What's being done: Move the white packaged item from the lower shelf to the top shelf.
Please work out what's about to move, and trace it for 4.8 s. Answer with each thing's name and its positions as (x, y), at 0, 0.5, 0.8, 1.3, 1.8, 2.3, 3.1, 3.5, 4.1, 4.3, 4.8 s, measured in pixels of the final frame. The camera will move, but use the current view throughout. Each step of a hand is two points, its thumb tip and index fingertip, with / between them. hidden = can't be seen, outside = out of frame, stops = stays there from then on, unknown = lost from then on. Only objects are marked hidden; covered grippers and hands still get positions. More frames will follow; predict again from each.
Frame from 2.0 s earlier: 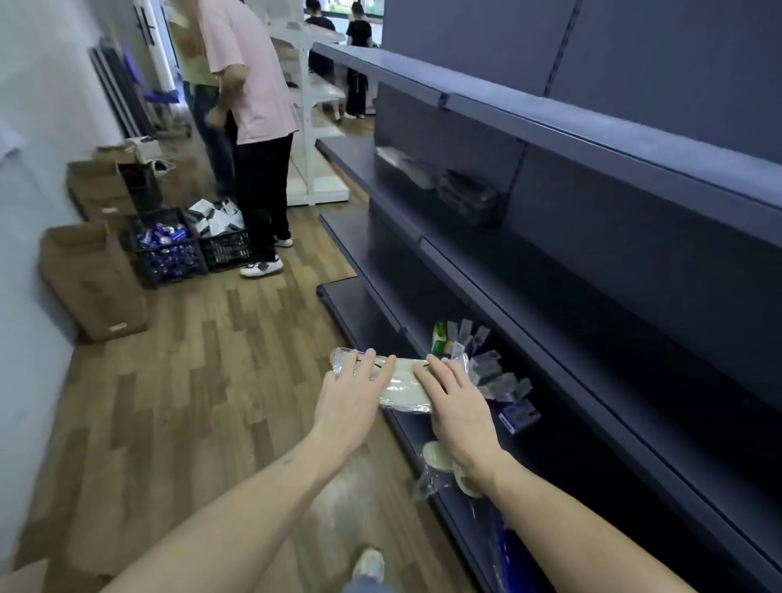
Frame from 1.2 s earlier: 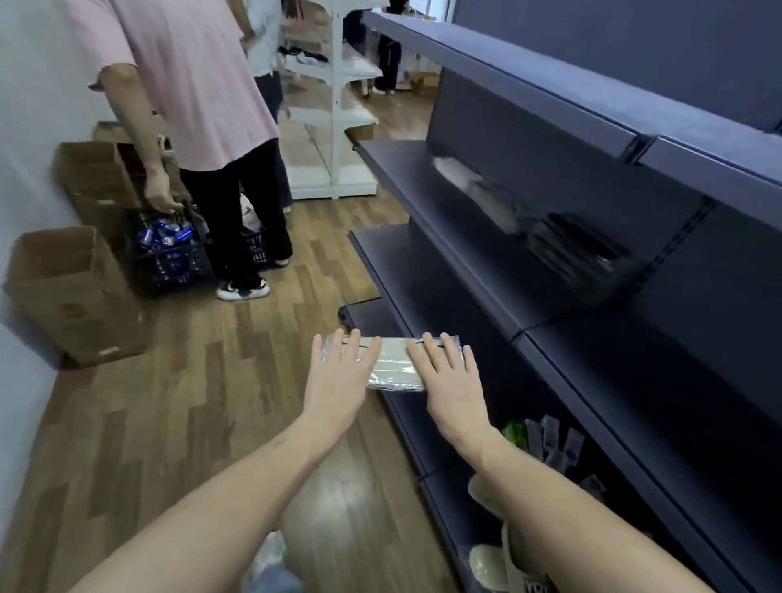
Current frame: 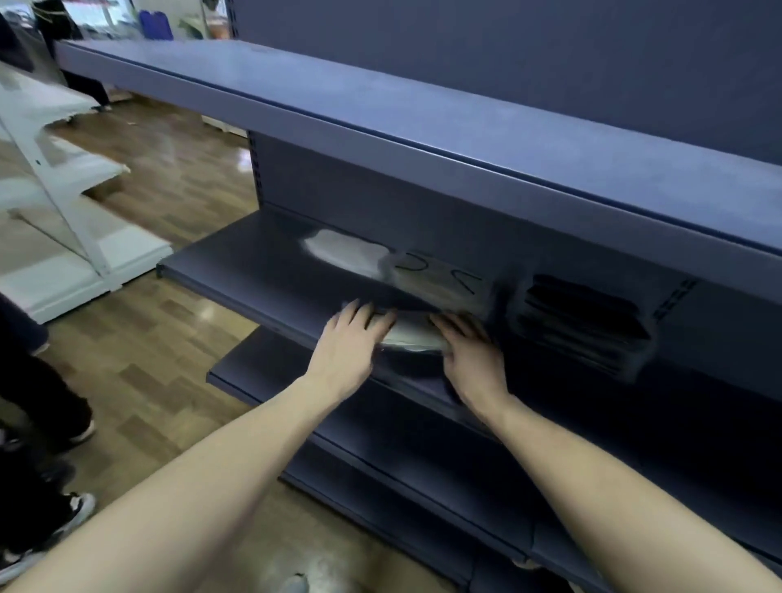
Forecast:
stack of wrapped cream masks with black loops: (411, 333) (451, 283) (447, 283) (455, 286) (454, 287) (456, 281) (456, 281) hidden hidden hidden hidden
left hand: (357, 348)/(387, 314) (393, 264)/(412, 230) (403, 288)/(426, 261) (425, 290)/(429, 258) (413, 287)/(423, 252) (441, 334)/(456, 300) outside outside outside unknown
right hand: (456, 354)/(433, 318) (472, 297)/(466, 264) (428, 298)/(450, 265) (440, 282)/(458, 263) (427, 293)/(452, 274) (452, 330)/(478, 306) outside outside unknown

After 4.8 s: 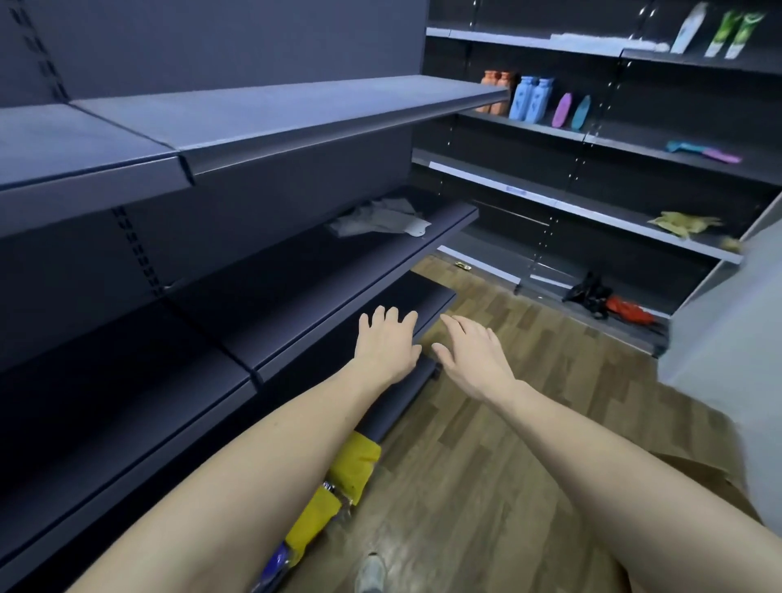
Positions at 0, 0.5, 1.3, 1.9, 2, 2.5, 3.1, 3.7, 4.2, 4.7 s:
stack of wrapped cream masks with black loops: (397, 223) (397, 223) (397, 223) (393, 233) (393, 235) (393, 243) (376, 242) (373, 260) (375, 257) (387, 245)
left hand: (419, 344)/(410, 310) (428, 264)/(421, 246) (398, 234)/(386, 221) (401, 233)/(387, 236) (399, 235)/(386, 239) (392, 257)/(383, 248) (355, 237)/(343, 225) (378, 255)/(361, 249) (380, 253)/(374, 241) (362, 235)/(354, 215)
right hand: (438, 342)/(445, 314) (437, 258)/(441, 242) (405, 226)/(396, 225) (405, 233)/(397, 228) (403, 236)/(395, 231) (409, 242)/(400, 234) (383, 229)/(378, 219) (383, 238)/(379, 223) (392, 212)/(388, 213) (384, 223)/(373, 215)

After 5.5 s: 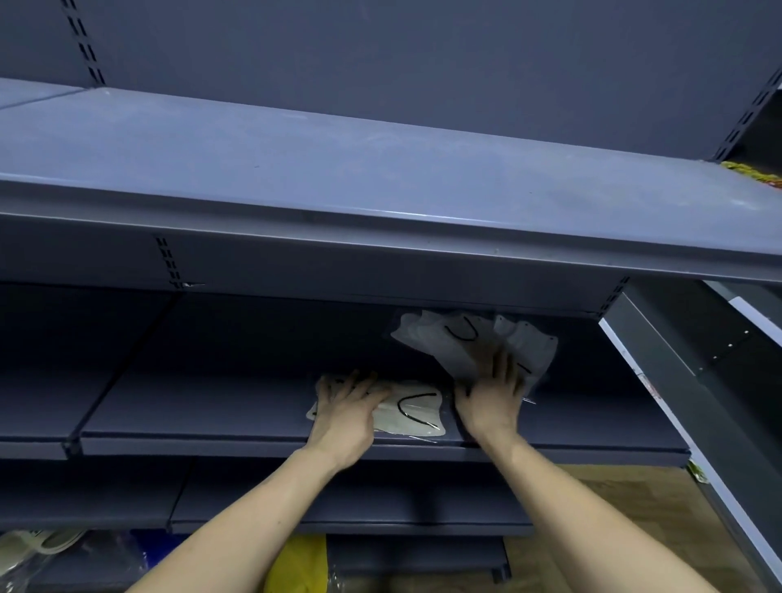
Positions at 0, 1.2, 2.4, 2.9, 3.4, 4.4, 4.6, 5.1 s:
wrapped white face mask: hidden (449, 346) (408, 364) (389, 354) (389, 354) (389, 354) hidden hidden
wrapped white face mask: hidden hidden hidden hidden (450, 339) (436, 306) (380, 351) (385, 357)
left hand: (364, 407)/(389, 384) (399, 421)/(369, 392) (379, 379)/(363, 331) (392, 407)/(384, 381) (389, 422)/(374, 384) (387, 380)/(382, 353) (372, 375)/(344, 321) (371, 374)/(363, 351)
right hand: (460, 380)/(489, 350) (448, 385)/(466, 359) (456, 381)/(445, 360) (440, 381)/(448, 344) (398, 372)/(397, 361) (452, 340)/(449, 329) (399, 378)/(393, 372) (459, 362)/(461, 355)

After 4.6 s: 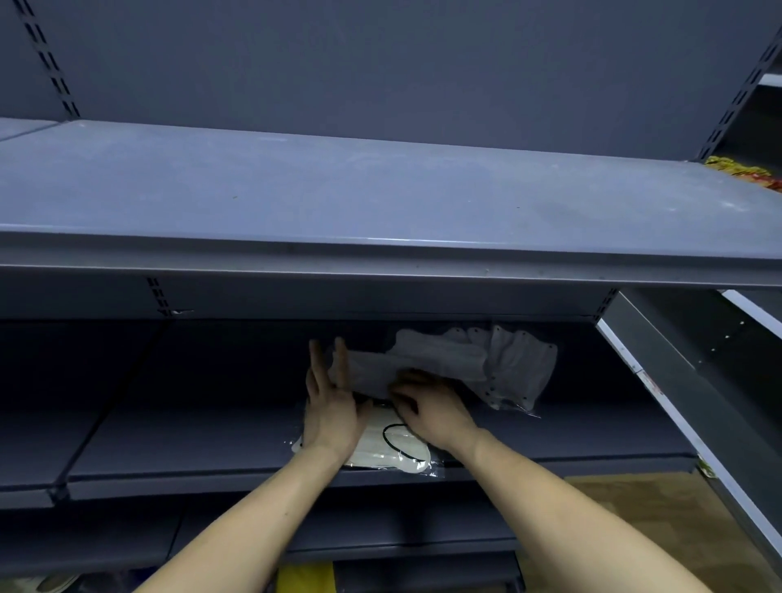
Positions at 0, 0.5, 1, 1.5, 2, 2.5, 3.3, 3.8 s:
wrapped white face mask: (437, 355) (439, 353) (459, 341) (412, 378) (401, 379) (374, 374) stops
wrapped grey face masks: hidden hidden hidden hidden (502, 367) (502, 367) (481, 362) (486, 367)
left hand: (370, 396)/(338, 342) (368, 395)/(359, 371) (369, 394)/(359, 366) (380, 400)/(395, 377) (378, 375)/(370, 357) (390, 397)/(390, 382) (425, 412)/(426, 390) (418, 389)/(396, 331)
right hand: (397, 397)/(391, 390) (458, 376)/(460, 368) (491, 362)/(487, 361) (446, 390)/(440, 384) (422, 399)/(415, 364) (398, 400)/(399, 376) (497, 398)/(499, 394) (479, 379)/(473, 370)

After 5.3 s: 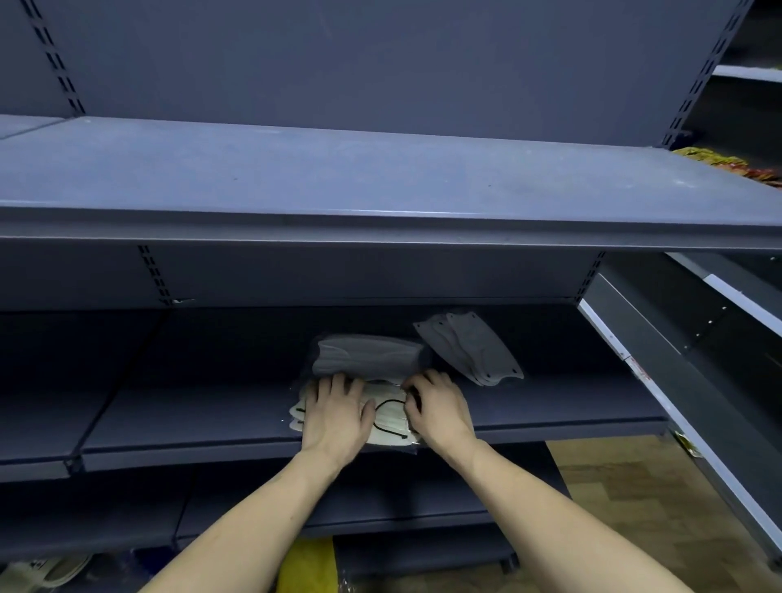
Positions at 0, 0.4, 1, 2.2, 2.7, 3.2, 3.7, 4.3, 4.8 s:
stack of wrapped cream masks with black loops: (379, 413) (374, 412) (335, 443) outside outside outside outside outside outside
left hand: (370, 400)/(356, 395) (379, 404)/(364, 374) (339, 474)/(366, 402) outside outside outside outside outside outside
right hand: (410, 394)/(405, 388) (382, 399)/(393, 377) (373, 462)/(377, 397) outside outside outside outside outside outside

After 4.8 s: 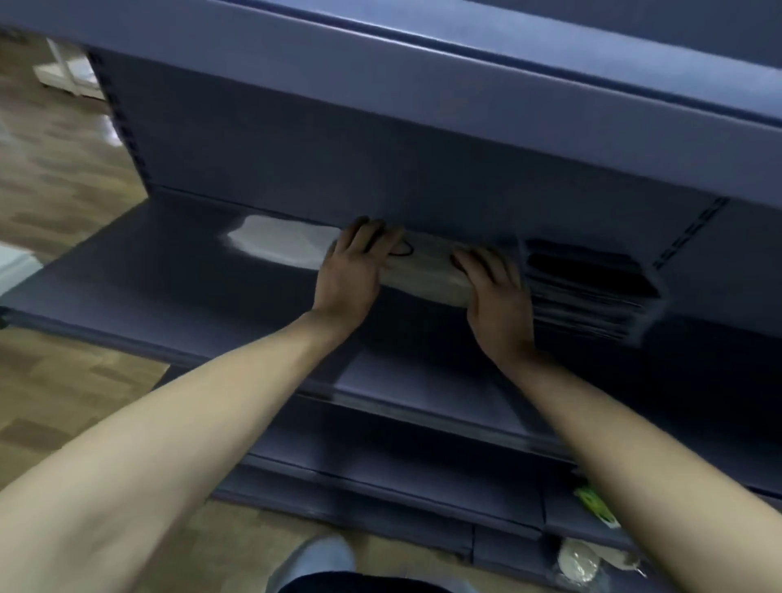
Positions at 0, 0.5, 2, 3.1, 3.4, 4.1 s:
stack of wrapped cream masks with black loops: (424, 263) (415, 250) hidden hidden hidden hidden
left hand: (361, 266)/(391, 226) (401, 263)/(394, 227) outside outside outside outside
right hand: (481, 291)/(460, 254) (417, 272)/(441, 241) outside outside outside outside

